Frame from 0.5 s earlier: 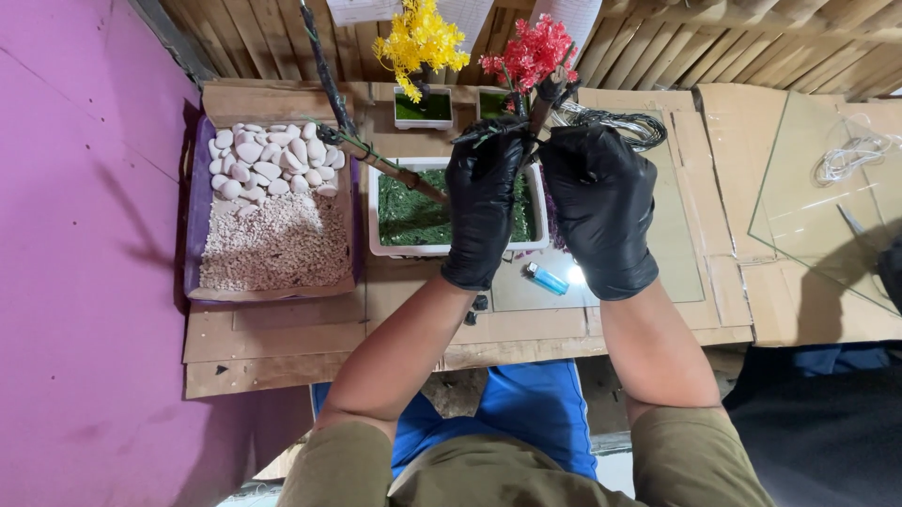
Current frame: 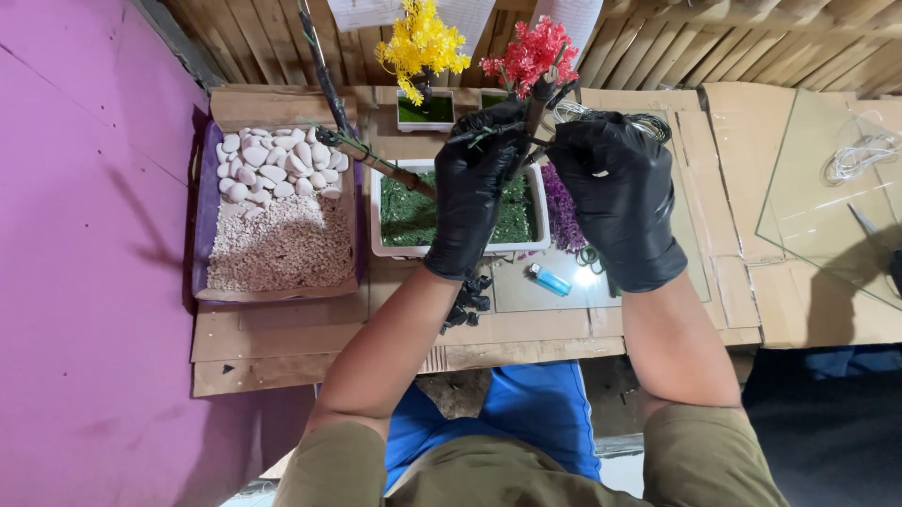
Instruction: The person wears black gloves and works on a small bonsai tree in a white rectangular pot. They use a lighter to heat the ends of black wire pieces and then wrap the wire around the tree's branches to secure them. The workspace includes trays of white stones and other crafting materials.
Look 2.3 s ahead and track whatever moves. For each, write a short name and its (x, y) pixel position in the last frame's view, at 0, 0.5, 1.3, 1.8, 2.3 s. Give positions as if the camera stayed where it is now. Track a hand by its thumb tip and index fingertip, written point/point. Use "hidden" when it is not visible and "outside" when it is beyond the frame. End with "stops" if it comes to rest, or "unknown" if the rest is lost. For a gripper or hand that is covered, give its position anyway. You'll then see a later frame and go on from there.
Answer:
thin black wire strip: (540, 141) (550, 127) (504, 107) (486, 116) hidden
right hand: (547, 140)/(554, 135) (572, 120)/(569, 109) (547, 69)/(498, 89) (505, 95)/(480, 96) (602, 68)/(613, 61)

